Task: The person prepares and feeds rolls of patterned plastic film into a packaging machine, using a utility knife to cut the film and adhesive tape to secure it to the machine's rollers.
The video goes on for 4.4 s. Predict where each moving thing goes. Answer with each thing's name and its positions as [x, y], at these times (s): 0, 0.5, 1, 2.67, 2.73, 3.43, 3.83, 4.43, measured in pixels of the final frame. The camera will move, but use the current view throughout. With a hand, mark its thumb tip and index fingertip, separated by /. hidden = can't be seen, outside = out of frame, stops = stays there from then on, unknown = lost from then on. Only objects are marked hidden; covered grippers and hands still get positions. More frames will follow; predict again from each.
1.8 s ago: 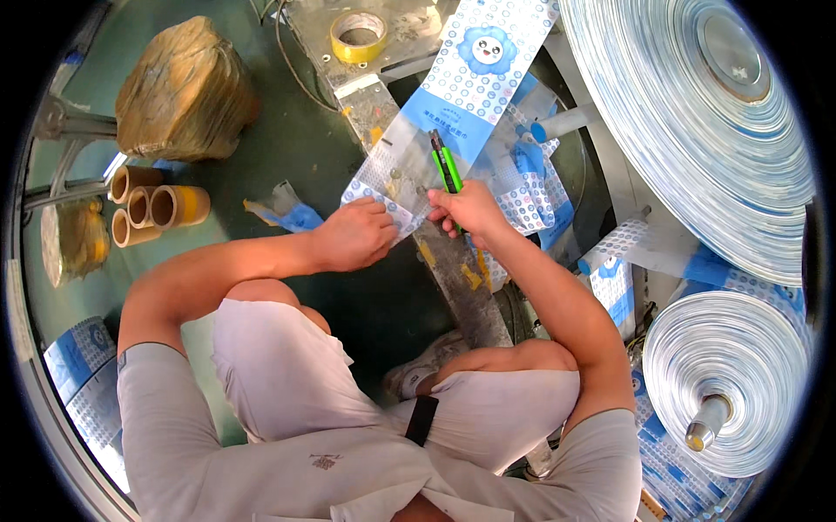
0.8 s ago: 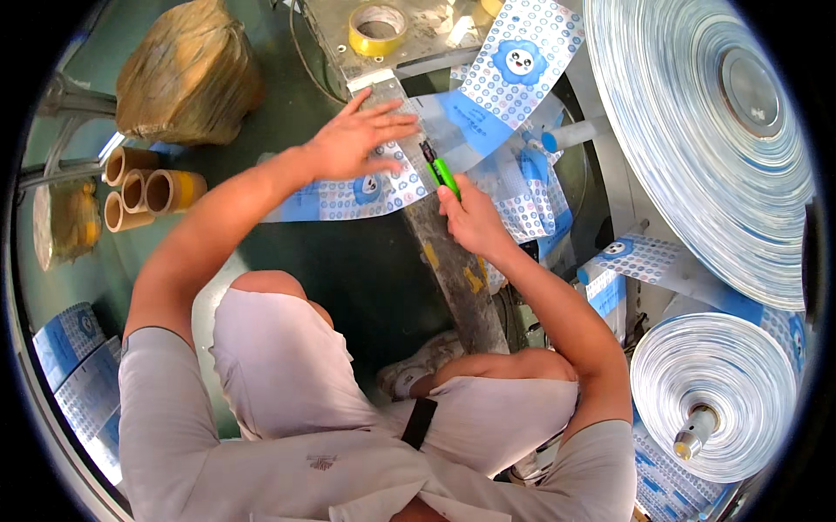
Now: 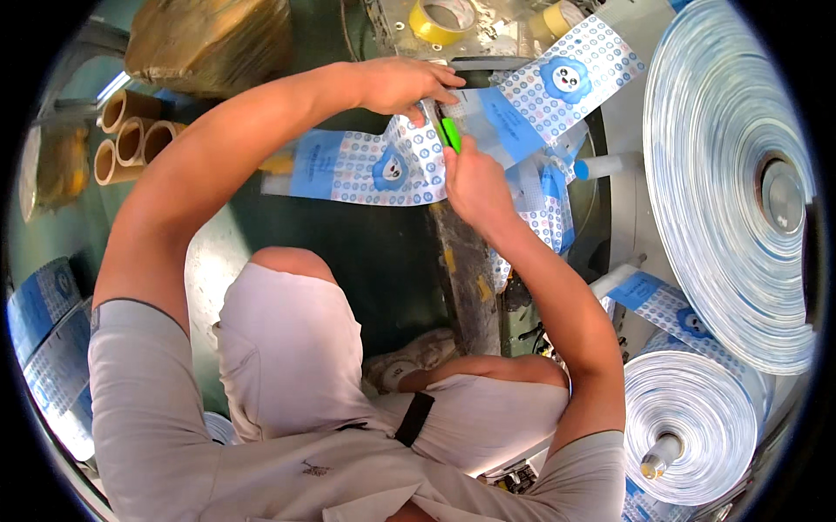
green utility knife: [451, 134] [449, 124] [449, 125] [437, 126] [438, 125] [435, 121] [472, 149] [472, 149]
yellowish tape roll: [443, 17] [443, 17] [443, 17] [443, 17] [443, 17] [448, 20] [506, 74] [530, 83]
long blue patterned film strip: [512, 120] [510, 121] [510, 122] [494, 118] [493, 114] [496, 111] [552, 90] [552, 90]
short blue patterned film piece: [355, 167] [353, 167] [357, 167] [364, 190] stops
left hand: [414, 117]/[456, 99] [411, 116]/[453, 97] [411, 115]/[455, 97] [383, 146]/[387, 117] [387, 152]/[393, 138] [432, 37]/[461, 13] [462, 87]/[468, 76] [441, 84]/[452, 55]
right hand: [445, 152]/[462, 156] [443, 142]/[460, 146] [444, 145]/[462, 149] [437, 138]/[447, 128] [436, 136]/[446, 120] [449, 127]/[467, 112] [497, 103]/[525, 88] [489, 136]/[509, 121]

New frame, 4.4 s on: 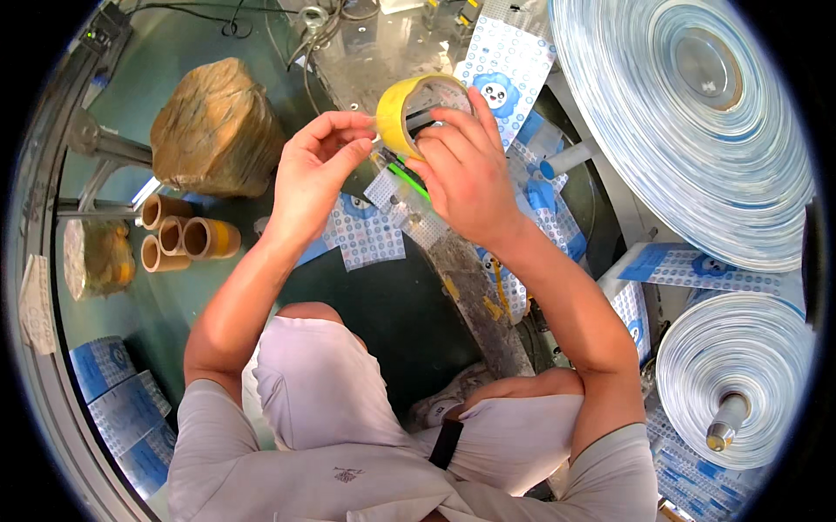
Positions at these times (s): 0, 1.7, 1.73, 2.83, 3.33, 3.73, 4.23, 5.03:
yellowish tape roll: [422, 115] [385, 144] [386, 145] [372, 139] [386, 143] [380, 157] [445, 287] [447, 300]
left hand: [366, 144]/[370, 120] [281, 115]/[317, 102] [284, 113]/[325, 100] [329, 147]/[318, 121] [341, 144]/[350, 140] [340, 144]/[337, 140] [373, 201]/[372, 200] [368, 202]/[367, 204]
right hand: [415, 167]/[423, 150] [394, 191]/[411, 179] [395, 192]/[411, 180] [387, 184]/[402, 177] [396, 188]/[409, 180] [390, 196]/[407, 187] [434, 249]/[445, 252] [428, 264]/[434, 270]

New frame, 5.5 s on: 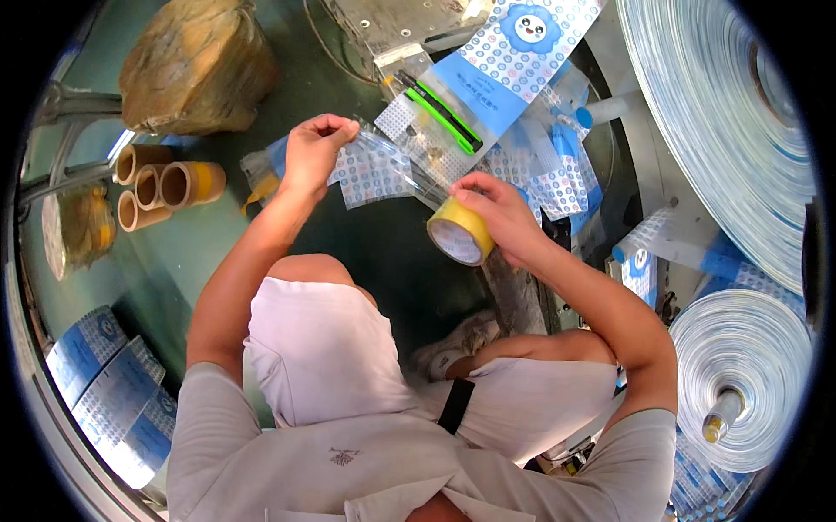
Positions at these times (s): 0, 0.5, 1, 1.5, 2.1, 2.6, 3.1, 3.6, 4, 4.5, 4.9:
yellowish tape roll: [461, 231] [477, 212] [550, 383] [463, 257] [423, 15] stops
clear tape strip: [401, 166] [370, 161] [211, 457] [201, 428] [157, 407] [236, 336] [387, 155] [395, 158] [404, 154] stops
left hand: [358, 127]/[358, 130] [283, 143]/[281, 138] [93, 444]/[102, 434] [93, 441]/[100, 421] [73, 398]/[94, 371] [87, 316]/[123, 280] [353, 116]/[348, 120] [367, 124]/[361, 128] [370, 124]/[366, 128] [365, 113]/[370, 126] [367, 111]/[369, 124]
right hand: [458, 194]/[452, 197] [476, 190]/[476, 187] [570, 513]/[558, 498] [543, 332]/[538, 312] [398, 24]/[401, 1] [480, 455]/[458, 448] [428, 185]/[420, 190] [435, 185]/[425, 195] [438, 182]/[423, 194] stops

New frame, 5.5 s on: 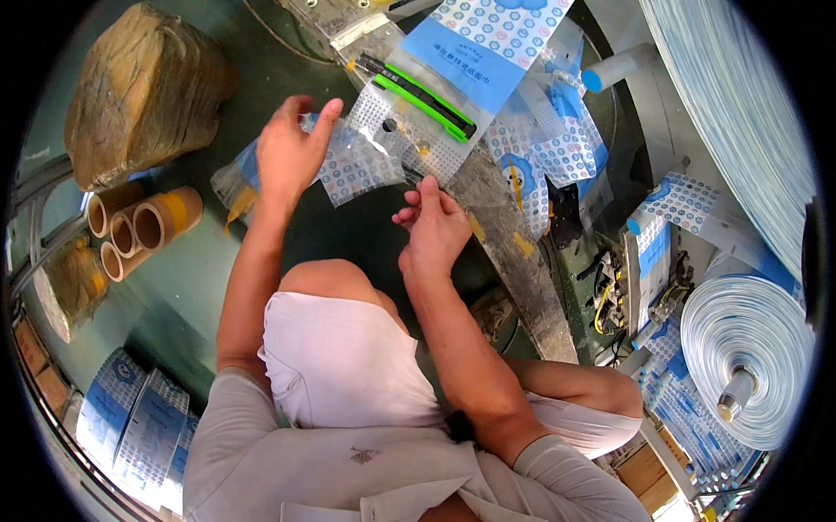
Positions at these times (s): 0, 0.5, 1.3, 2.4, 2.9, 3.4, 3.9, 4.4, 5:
left hand: [333, 104]/[312, 104] [359, 124]/[360, 126] [350, 111]/[353, 123] [314, 87]/[313, 97] [317, 83]/[316, 86] [292, 67]/[292, 77] unknown
right hand: [430, 178]/[417, 188] [433, 173]/[420, 190] [420, 193]/[419, 206] [791, 227]/[780, 213] unknown

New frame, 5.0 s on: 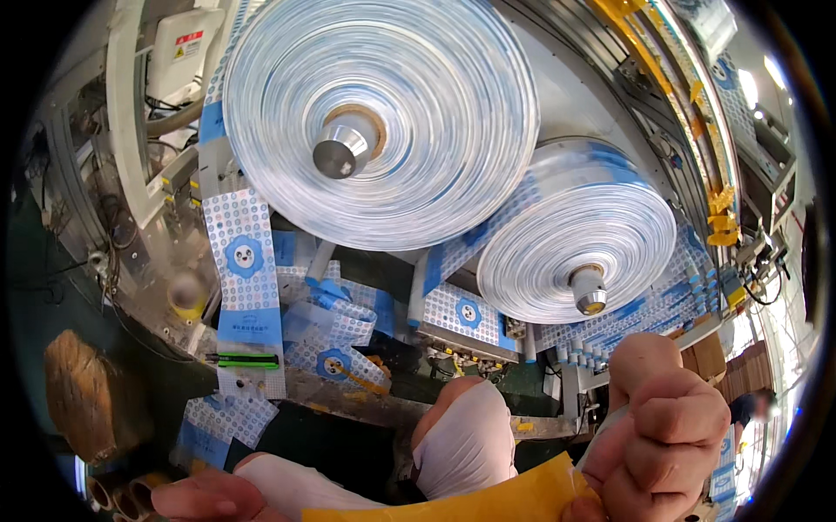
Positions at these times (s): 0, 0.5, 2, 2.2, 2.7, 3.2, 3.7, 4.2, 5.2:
clear tape strip: hidden hidden hidden hidden hidden [242, 400] [255, 406] [261, 403] [252, 403]
yellow tape piece: [438, 509] [388, 499] [318, 369] [294, 364] [271, 373] [252, 391] stops
yellow tape piece: [542, 489] [741, 145] [723, 138] [711, 132] hidden hidden hidden hidden hidden
left hand: outside [318, 515]/[312, 491] [275, 367]/[268, 368] [256, 369]/[253, 363] [260, 367]/[257, 353] [220, 409]/[230, 406] [236, 399]/[240, 391] [243, 389]/[243, 390] [230, 396]/[239, 385]
right hand: [563, 484]/[603, 484] [749, 149]/[737, 162] [727, 147]/[703, 191] [594, 216]/[575, 244] [286, 352]/[289, 346] [263, 378]/[266, 379] [262, 385]/[266, 387] [265, 386]/[281, 380] [247, 372]/[249, 354]

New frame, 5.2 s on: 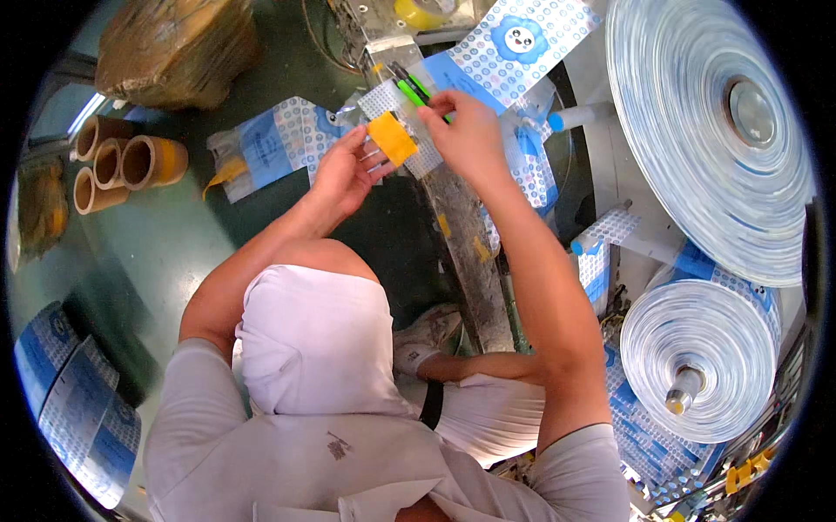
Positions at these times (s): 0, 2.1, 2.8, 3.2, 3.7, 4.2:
green utility knife: [419, 95] [446, 229] [446, 229] [446, 229] [446, 229] [454, 230]
long blue patterned film strip: [462, 81] [546, 171] [532, 189] [528, 192] [541, 196] [547, 192]
clear tape strip: [376, 151] [531, 249] [541, 264] [540, 268] hidden hidden
yellow tape piece: [392, 138] [536, 237] [543, 253] [540, 259] [560, 257] [569, 253]
left hand: [363, 125]/[380, 125] [504, 166]/[490, 154] [513, 161]/[508, 148] [503, 166]/[499, 155] [510, 173]/[490, 164] [317, 149]/[292, 107]
right hand: [414, 120]/[429, 109] [550, 240]/[548, 243] [555, 254]/[557, 259] [553, 256]/[566, 269] [555, 251]/[560, 268] [482, 258]/[490, 233]

